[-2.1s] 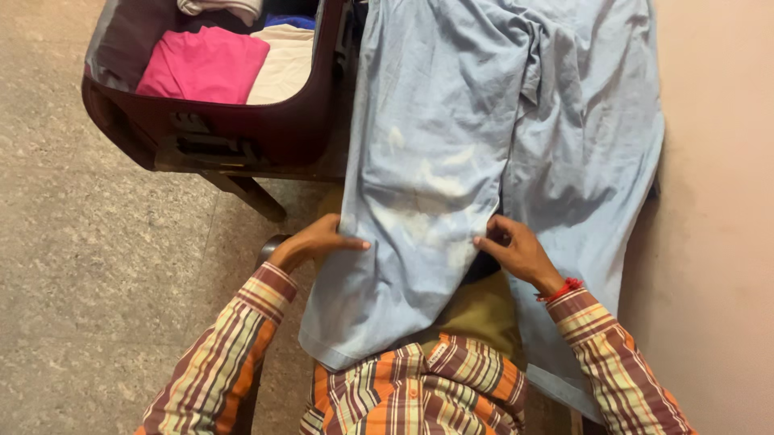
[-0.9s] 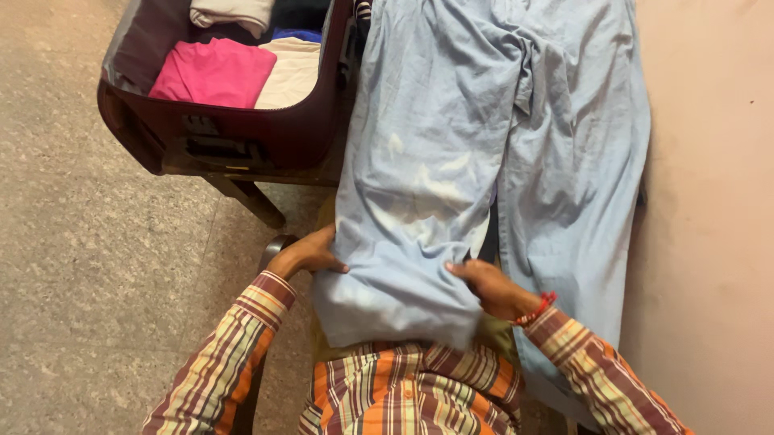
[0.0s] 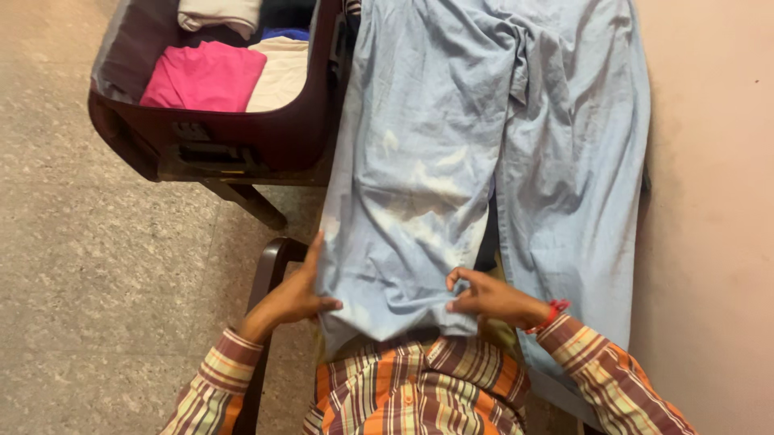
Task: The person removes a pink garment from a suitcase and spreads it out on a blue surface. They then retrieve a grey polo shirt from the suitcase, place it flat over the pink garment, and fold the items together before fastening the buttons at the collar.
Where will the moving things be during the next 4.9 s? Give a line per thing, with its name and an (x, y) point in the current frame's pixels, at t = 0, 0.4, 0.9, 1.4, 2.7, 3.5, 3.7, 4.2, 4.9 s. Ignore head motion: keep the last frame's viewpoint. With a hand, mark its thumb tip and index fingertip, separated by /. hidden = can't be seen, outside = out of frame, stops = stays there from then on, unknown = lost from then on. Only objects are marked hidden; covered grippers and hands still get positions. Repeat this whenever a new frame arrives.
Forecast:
light blue trousers: (481, 133) (476, 140) (479, 137) (482, 139) (463, 150) (477, 147) (474, 131) stops
pink trousers: (206, 79) (206, 79) (206, 79) (206, 79) (206, 79) (206, 79) (206, 79) (206, 79) (204, 62)
left hand: (337, 309)/(313, 233) (340, 312)/(345, 248) (422, 336)/(441, 281) (420, 334)/(443, 280) (421, 327)/(444, 276) (423, 333)/(448, 280) (426, 319)/(440, 275) (279, 61)/(254, 30) (234, 68)/(226, 66)
right hand: (450, 308)/(450, 294) (443, 314)/(445, 318) (516, 179)/(517, 168) (483, 173)/(484, 180) (642, 221)/(655, 234) (494, 225)/(504, 208) (491, 212)/(499, 195) (463, 221)/(460, 209) (460, 237)/(456, 224)

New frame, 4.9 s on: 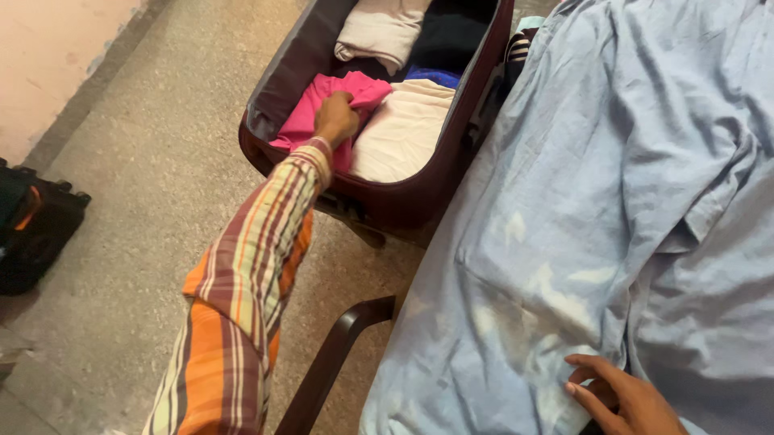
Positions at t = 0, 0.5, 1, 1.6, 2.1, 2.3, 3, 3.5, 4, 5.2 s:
pink trousers: (333, 103) (333, 105) (340, 102) (344, 103) (362, 84) (389, 71) (493, 101) (610, 246) (630, 325) (572, 315)
left hand: (361, 109)/(354, 104) (327, 95)/(328, 95) (358, 117)/(351, 108) (349, 116)/(346, 108) (349, 97)/(351, 80) (373, 84)/(375, 66) (460, 115)/(467, 99) (560, 254)/(585, 222) (573, 355)/(619, 328) (508, 293)/(509, 278)
right hand: (570, 386)/(569, 359) (573, 392)/(575, 371) (577, 380)/(577, 354) (578, 379)/(579, 355) (578, 379)/(579, 353) (578, 378)/(581, 351) (592, 376)/(590, 356) (633, 349)/(608, 332) (712, 347)/(622, 327) (618, 353)/(613, 337)

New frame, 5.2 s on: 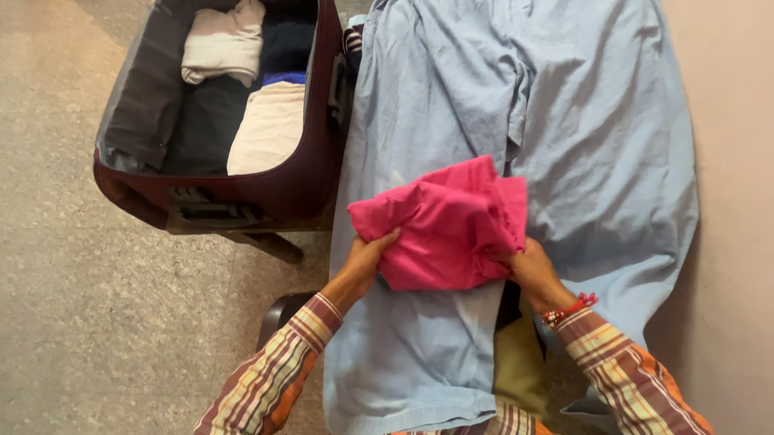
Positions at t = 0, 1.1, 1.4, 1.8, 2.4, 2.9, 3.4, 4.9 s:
pink trousers: (445, 226) (411, 195) (408, 189) (402, 185) (444, 172) (447, 169) (443, 177) (399, 231)
left hand: (397, 230)/(397, 221) (366, 184)/(389, 182) (354, 193)/(370, 190) (375, 197)/(379, 197) (393, 215)/(386, 212) (389, 217)/(386, 210) (344, 172)/(342, 157) (364, 185)/(317, 145)
right hand: (490, 247)/(486, 239) (475, 244)/(478, 250) (442, 246)/(434, 219) (396, 226)/(390, 197) (483, 101)/(477, 97) (520, 91)/(524, 85) (551, 182)/(545, 179) (403, 117)/(389, 106)

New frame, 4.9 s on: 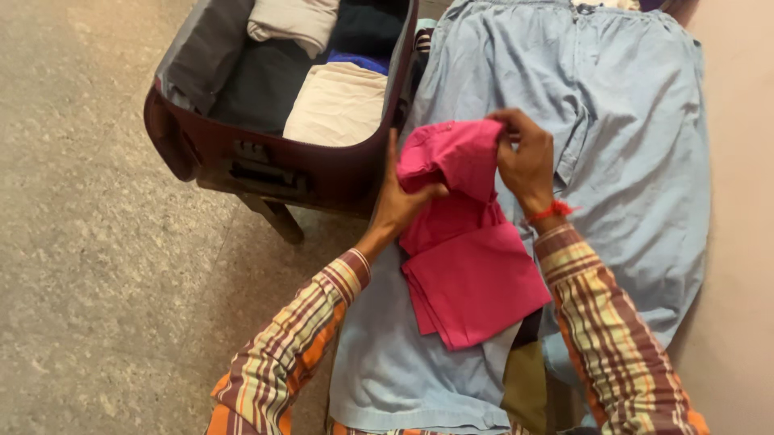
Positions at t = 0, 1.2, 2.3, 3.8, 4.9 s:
pink trousers: (466, 236) (458, 237) (480, 273) (627, 186) (621, 173)
left hand: (443, 185)/(400, 136) (392, 163)/(400, 166) (442, 151)/(445, 146) (630, 39)/(616, 56) (626, 102)/(641, 66)
right hand: (501, 131)/(490, 117) (519, 275)/(517, 254) (511, 350)/(537, 313) (651, 275)/(672, 266) (641, 260)/(659, 258)

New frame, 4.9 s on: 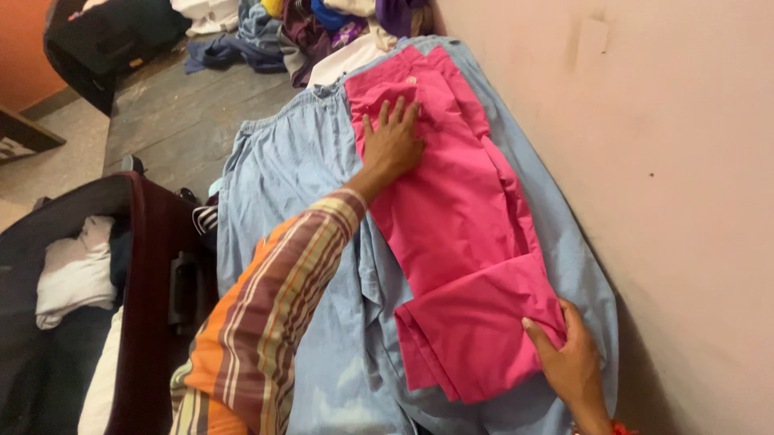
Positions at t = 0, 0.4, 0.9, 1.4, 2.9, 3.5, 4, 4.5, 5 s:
pink trousers: (457, 224) (452, 216) (452, 204) (451, 193) (459, 229) (469, 240) (469, 246) (499, 362) (501, 377)
left hand: (424, 142)/(413, 103) (389, 101)/(345, 89) (359, 78)/(349, 82) (447, 190)/(433, 150) (485, 347)/(481, 320) (523, 352)/(511, 345) (531, 361)/(528, 325) outside outside
right hand: (526, 320)/(549, 296) (528, 316)/(556, 292) (528, 300)/(559, 275) (516, 282)/(545, 258) (514, 410)/(524, 379) (553, 369)/(527, 356) outside outside/(452, 424) outside

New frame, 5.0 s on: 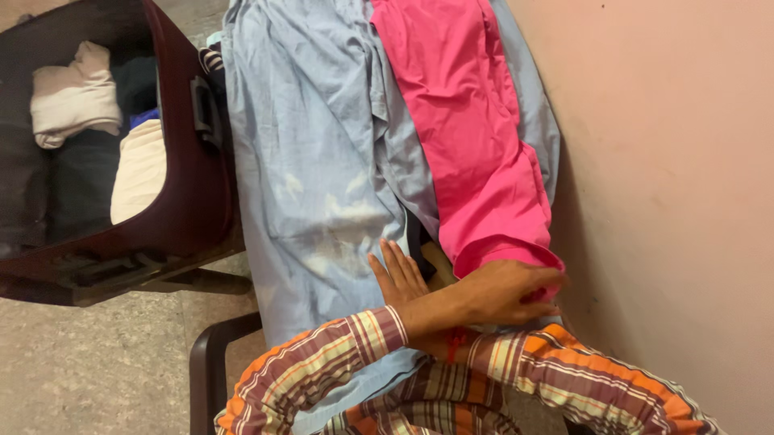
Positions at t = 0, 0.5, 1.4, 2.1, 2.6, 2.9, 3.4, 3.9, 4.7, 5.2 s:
pink trousers: (469, 133) (472, 125) (460, 93) (462, 95) (464, 98) (465, 97) (453, 79) (421, 71) (387, 64) (393, 62)
left hand: (549, 310)/(557, 285) (518, 180)/(513, 169) outside outside unknown
right hand: (365, 312)/(373, 256) (376, 339)/(371, 311) (517, 257)/(538, 231) (521, 270)/(527, 260) (539, 209)/(552, 196) (549, 219)/(562, 199) (524, 248)/(536, 219) (414, 285)/(401, 268) (337, 337)/(315, 290) (397, 246)/(396, 213)

